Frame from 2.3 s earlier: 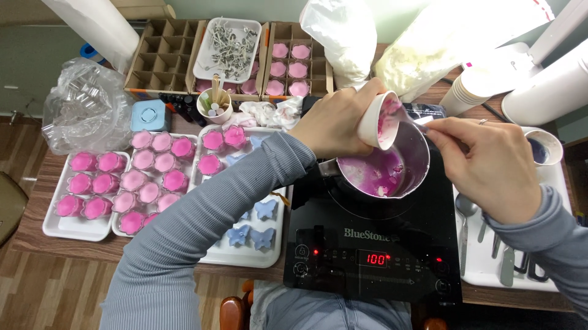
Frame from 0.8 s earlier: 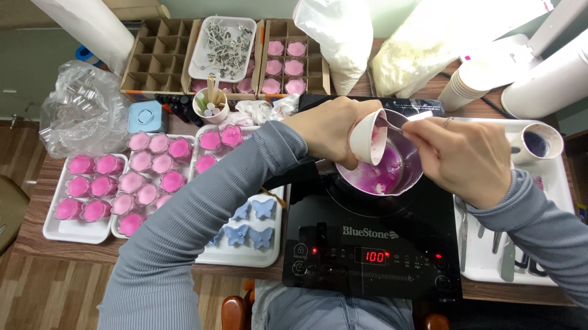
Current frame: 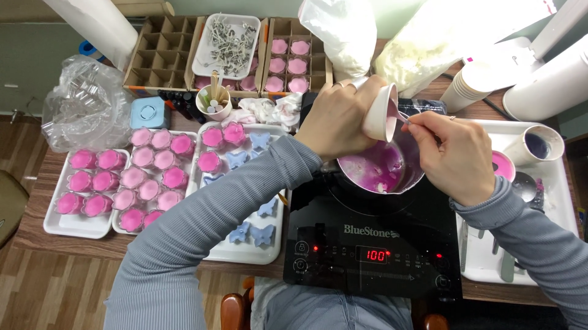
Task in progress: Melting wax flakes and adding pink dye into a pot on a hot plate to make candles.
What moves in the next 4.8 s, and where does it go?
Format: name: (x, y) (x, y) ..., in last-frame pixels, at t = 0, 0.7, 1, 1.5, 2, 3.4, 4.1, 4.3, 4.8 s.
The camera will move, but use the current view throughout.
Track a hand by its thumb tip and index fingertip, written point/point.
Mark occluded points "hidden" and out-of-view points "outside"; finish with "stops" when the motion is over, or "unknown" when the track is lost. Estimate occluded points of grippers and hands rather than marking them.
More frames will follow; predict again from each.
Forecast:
white paper cup with pink wax scraps: (379, 113) (368, 126) (371, 127) (376, 131) (376, 124) (373, 118) (373, 127) stops
long metal spoon with wax on its bowl: (413, 124) (409, 131) (411, 133) (411, 135) (412, 121) (407, 119) (407, 131) (405, 132) (402, 136)
left hand: (385, 134)/(378, 87) (374, 153)/(381, 111) (367, 143)/(377, 107) (367, 116)/(375, 109) (366, 119)/(381, 97) (362, 108)/(383, 95) (387, 134)/(396, 105) (381, 145)/(393, 112) (376, 147)/(395, 112)
right hand: (414, 124)/(410, 123) (410, 134)/(408, 129) (412, 136)/(408, 131) (411, 139)/(407, 134) (415, 139)/(410, 126) (422, 129)/(409, 118) (415, 143)/(405, 132) (419, 142)/(402, 131) (406, 145)/(399, 136)

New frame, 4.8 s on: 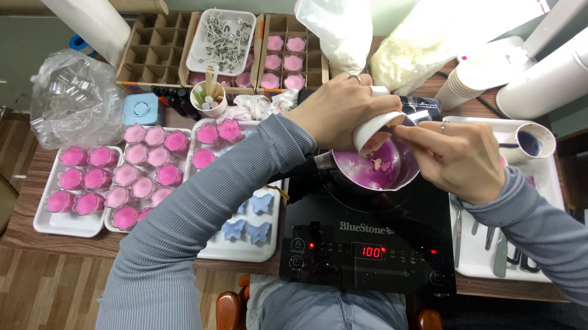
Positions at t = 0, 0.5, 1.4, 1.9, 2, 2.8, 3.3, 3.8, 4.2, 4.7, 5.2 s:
white paper cup with pink wax scraps: (375, 128) (371, 117) (359, 111) (359, 118) (359, 123) (365, 130) (366, 129) (374, 121) (374, 116) (377, 121) (372, 118)
long metal spoon with wax on its bowl: (402, 133) (414, 131) (441, 131) (404, 140) (401, 143) (409, 134) (404, 134) (409, 147) (413, 141) (416, 152) (420, 156)
left hand: (376, 144)/(396, 108) (372, 129)/(388, 91) (365, 130)/(361, 84) (369, 144)/(374, 97) (364, 146)/(374, 102) (353, 141)/(387, 114) (360, 129)/(375, 118) (388, 103)/(379, 103) (389, 99)/(385, 93) (396, 109)/(390, 97) (391, 105)/(384, 92)
right hand: (406, 142)/(399, 133) (422, 135)/(418, 131) (482, 152)/(470, 141) (434, 156)/(420, 140) (436, 155)/(421, 142) (439, 137)/(417, 132) (434, 137)/(414, 134) (434, 164)/(416, 149) (430, 156)/(420, 142) (425, 160)/(417, 146) (439, 172)/(430, 159)

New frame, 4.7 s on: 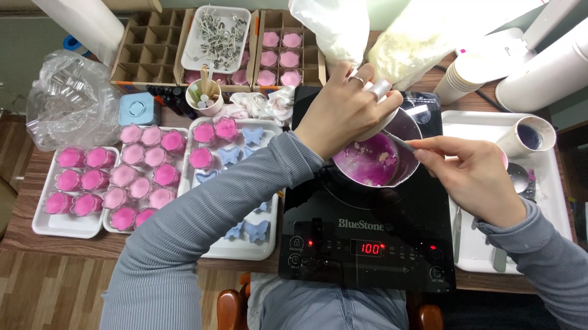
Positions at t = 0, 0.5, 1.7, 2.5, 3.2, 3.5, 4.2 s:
white paper cup with pink wax scraps: (372, 117) (367, 115) (358, 120) (365, 129) (359, 165) (357, 166) (385, 215)
long metal spoon with wax on its bowl: (412, 148) (415, 152) (430, 147) (424, 154) (409, 157) (405, 153) (387, 151)
left hand: (391, 105)/(385, 93) (387, 101)/(379, 89) (347, 109)/(369, 88) (368, 158)/(364, 107) (378, 204)/(372, 155) (381, 197)/(363, 144) (386, 250)/(396, 191)
right hand: (421, 156)/(413, 142) (435, 168)/(426, 155) (453, 165)/(443, 156) (438, 164)/(434, 151) (425, 180)/(409, 167) (408, 165)/(402, 153) (376, 172)/(382, 146)

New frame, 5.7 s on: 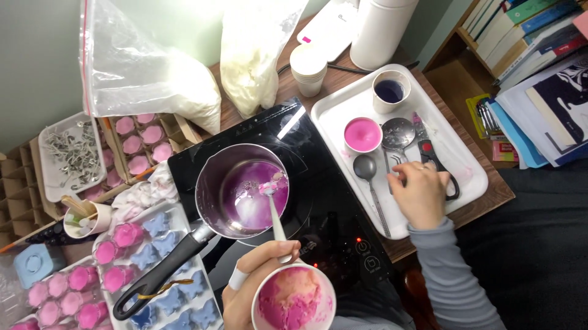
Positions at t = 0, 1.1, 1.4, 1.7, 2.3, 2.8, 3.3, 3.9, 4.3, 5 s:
white paper cup with pink wax scraps: (294, 299) (311, 298) (307, 297) (290, 302) (264, 327) outside outside outside (248, 322) (237, 309)
long metal spoon with wax on its bowl: (277, 220) (286, 219) (283, 219) (266, 220) (248, 246) (251, 254) (247, 253) (253, 252) (244, 241) (255, 217)
long slim metal spoon: (401, 170) (406, 167) (421, 155) (328, 154) (276, 191) (275, 198) (275, 196) (279, 192) (268, 214) (261, 207)
left hand: (297, 283)/(294, 255) (325, 299)/(310, 258) (324, 300)/(307, 255) (311, 300)/(290, 261) (287, 326)/(270, 289) outside/(269, 292) outside/(265, 293) outside/(269, 299) outside/(253, 278) (287, 326)/(244, 264)
right hand: (387, 176)/(394, 171) (397, 173)/(405, 175) (417, 148)/(421, 146) (334, 158)/(332, 148) (282, 184)/(275, 183) (277, 195)/(272, 193) (280, 191)/(276, 191) (282, 189)/(279, 189) (270, 222)/(249, 215) (252, 231)/(245, 209)

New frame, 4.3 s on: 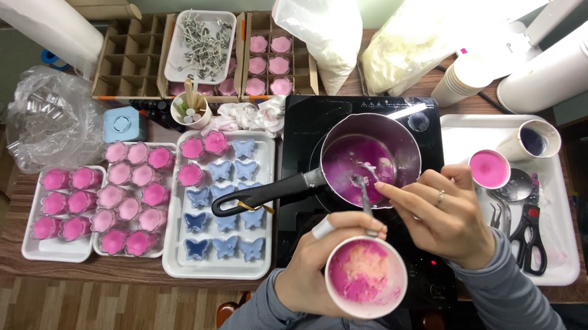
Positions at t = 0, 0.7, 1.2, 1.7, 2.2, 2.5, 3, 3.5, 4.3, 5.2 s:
white paper cup with pink wax scraps: (366, 277) (382, 262) (315, 269) (321, 244) (320, 250) stops
long metal spoon with wax on its bowl: (367, 204) (387, 188) (404, 181) (408, 173) (403, 168) (397, 172) (323, 163) (316, 169) (317, 174) (320, 178)
long slim metal spoon: (393, 191) (394, 181) (394, 171) (400, 163) (391, 159) (397, 153) (425, 147) (414, 179) (409, 172) (411, 178)
left hand: (384, 313)/(374, 241) (403, 300)/(389, 226) (340, 299)/(322, 233) (337, 259)/(314, 211) (350, 269)/(326, 209) (395, 185)/(385, 139) (322, 163)/(323, 161) (298, 167)/(302, 176) (299, 175)/(302, 183) (298, 179)/(302, 184)
right hand: (391, 199)/(381, 183) (377, 198)/(378, 175) (395, 172)/(393, 172) (399, 162)/(402, 164) (391, 159)/(396, 159) (383, 164)/(390, 158) (447, 143)/(439, 147) (436, 178)/(429, 178) (420, 170)/(417, 172) (423, 177)/(418, 179)

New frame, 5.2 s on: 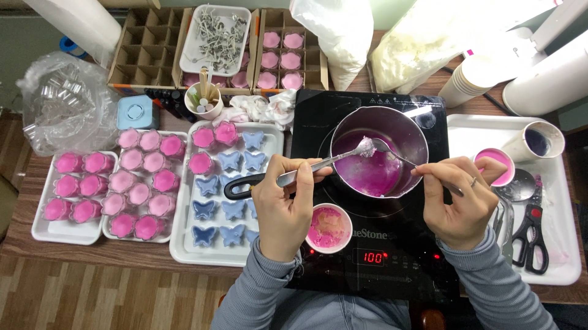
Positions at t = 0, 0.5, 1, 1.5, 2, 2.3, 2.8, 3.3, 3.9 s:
long metal spoon with wax on its bowl: (328, 162) (323, 161) (326, 159) (349, 185) (348, 185) (347, 180) (346, 186) (342, 183) (362, 178)
long slim metal spoon: (415, 168) (420, 172) (427, 165) (419, 166) (418, 164) (432, 164) (421, 160) (425, 156) (413, 177)
left hand: (307, 163)/(310, 168) (304, 162)/(309, 167) (313, 166)/(315, 165) (335, 218)/(335, 209) (335, 218)/(334, 204) (333, 217)/(333, 198) (332, 216)/(337, 201) (329, 217)/(330, 198) (355, 203)/(362, 189)
right hand: (427, 167)/(423, 168) (432, 172)/(429, 172) (445, 166)/(439, 165) (433, 164)/(428, 169) (432, 162)/(427, 166) (445, 160)/(441, 165) (431, 159)/(428, 163) (436, 152)/(432, 159) (409, 182)/(419, 178)

